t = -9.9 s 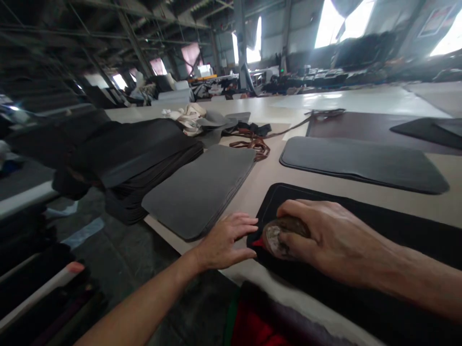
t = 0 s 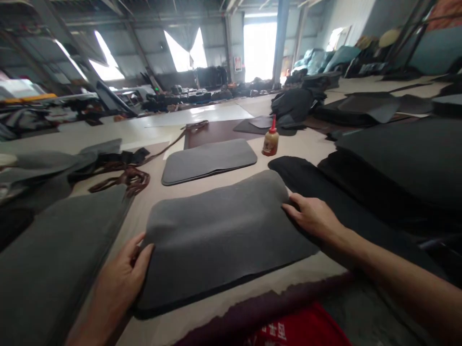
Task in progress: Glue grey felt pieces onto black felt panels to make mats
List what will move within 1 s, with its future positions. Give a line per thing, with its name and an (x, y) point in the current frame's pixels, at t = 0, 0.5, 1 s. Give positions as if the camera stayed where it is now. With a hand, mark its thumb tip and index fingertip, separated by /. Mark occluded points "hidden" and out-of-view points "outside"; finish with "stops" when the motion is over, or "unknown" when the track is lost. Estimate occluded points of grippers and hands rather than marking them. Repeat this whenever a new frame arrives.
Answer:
grey felt piece: (224, 235) (239, 228) (236, 228)
right hand: (287, 205)/(290, 205) (290, 206)/(300, 204) unknown

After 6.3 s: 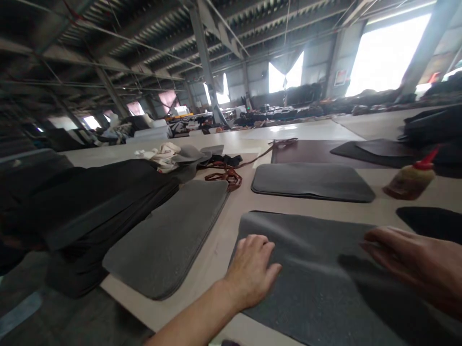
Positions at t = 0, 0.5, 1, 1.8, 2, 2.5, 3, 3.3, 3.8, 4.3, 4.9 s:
grey felt piece: (328, 274) (310, 269) (308, 273) (322, 272) (323, 274) (322, 274) (321, 273) (316, 271) (316, 270) (315, 270) (327, 273)
left hand: (279, 268)/(276, 249) (290, 271)/(262, 231) unknown

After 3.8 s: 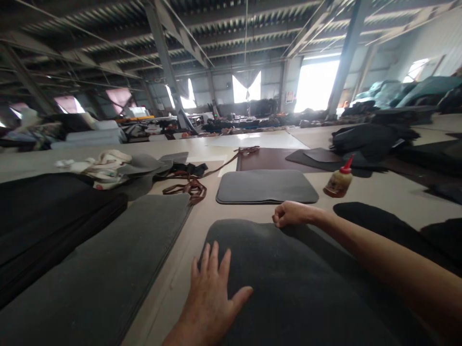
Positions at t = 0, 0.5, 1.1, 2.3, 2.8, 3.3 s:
grey felt piece: (278, 284) (277, 284) (287, 285) stops
left hand: (246, 285)/(229, 251) (246, 285)/(229, 251) (243, 281)/(227, 250) (320, 293)/(311, 262) (277, 258)/(261, 230) (214, 237)/(213, 223)
right hand: (279, 226)/(280, 225) (278, 224)/(282, 226) (292, 211)/(293, 213) (328, 309)/(321, 268) (327, 305)/(321, 265) (325, 306)/(318, 262)

